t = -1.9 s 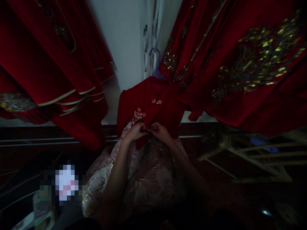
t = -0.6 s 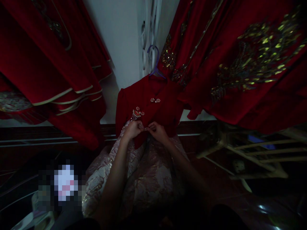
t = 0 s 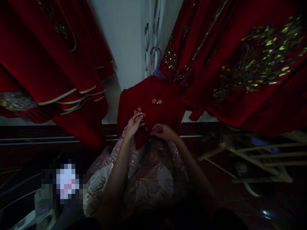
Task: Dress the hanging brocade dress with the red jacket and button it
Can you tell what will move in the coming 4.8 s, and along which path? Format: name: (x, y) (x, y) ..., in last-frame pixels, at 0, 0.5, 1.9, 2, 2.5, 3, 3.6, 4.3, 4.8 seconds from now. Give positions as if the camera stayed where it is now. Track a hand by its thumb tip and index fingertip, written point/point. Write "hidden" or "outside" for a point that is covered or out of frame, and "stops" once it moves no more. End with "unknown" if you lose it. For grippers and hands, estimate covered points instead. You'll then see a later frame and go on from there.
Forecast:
red jacket: (152, 109) (151, 110) (159, 115) (159, 114) (157, 115) (156, 93) (151, 95) (133, 127) (129, 123)
pink brocade dress: (144, 174) (144, 174) (144, 174) (144, 174) (144, 174) (144, 174) (151, 162) (151, 162) (153, 164)
left hand: (143, 117)/(142, 114) (139, 114)/(141, 112) (158, 106)/(158, 105) (158, 105)/(158, 105) (155, 100)/(155, 100) (142, 100)/(139, 101) (128, 95)/(127, 92) (123, 95)/(122, 95) (141, 106)/(142, 105)
right hand: (153, 133)/(152, 131) (148, 139)/(147, 136) (151, 141)/(149, 137) (153, 140)/(150, 136) (157, 96)/(158, 90) (171, 94)/(176, 93) (186, 97)/(185, 100) (194, 94)/(192, 95) (185, 112)/(183, 112)

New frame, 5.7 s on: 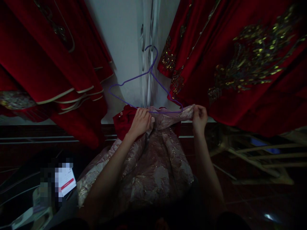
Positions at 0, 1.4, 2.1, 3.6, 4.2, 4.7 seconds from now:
pink brocade dress: (148, 165) (148, 163) (145, 159) stops
left hand: (151, 117)/(152, 117) (143, 109)/(144, 111) (114, 93)/(113, 95) (114, 94)/(115, 95) (110, 97)/(111, 99) (116, 92)/(116, 93)
right hand: (197, 107)/(195, 107) (176, 89)/(174, 90) (180, 86)/(178, 87) stops

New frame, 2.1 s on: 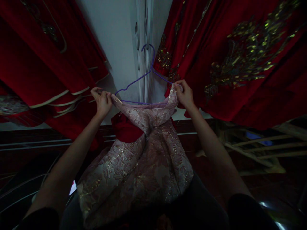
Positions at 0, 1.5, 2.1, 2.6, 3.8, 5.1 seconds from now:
red jacket: (127, 129) (127, 129) (127, 129) (127, 129) hidden (127, 118)
pink brocade dress: (145, 158) (146, 158) (145, 159) (145, 158) (146, 157) (138, 164)
right hand: (177, 84)/(175, 86) (177, 84)/(175, 86) (176, 85)/(174, 87) (176, 85)/(175, 86) (176, 85)/(175, 88) (160, 91)/(167, 94)

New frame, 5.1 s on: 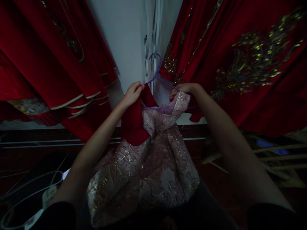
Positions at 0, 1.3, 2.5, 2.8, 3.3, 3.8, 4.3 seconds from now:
red jacket: (134, 121) (153, 97) (153, 98) (154, 100) stops
left hand: (144, 87)/(143, 91) (146, 97)/(144, 96) (149, 108)/(147, 106) (149, 112)/(149, 106) (149, 114)/(150, 109) stops
right hand: (165, 96)/(172, 98) (195, 85)/(193, 83) (152, 110)/(156, 107) (153, 113)/(156, 108) (154, 109)/(156, 108) (155, 110)/(157, 109) (155, 107)/(156, 107)

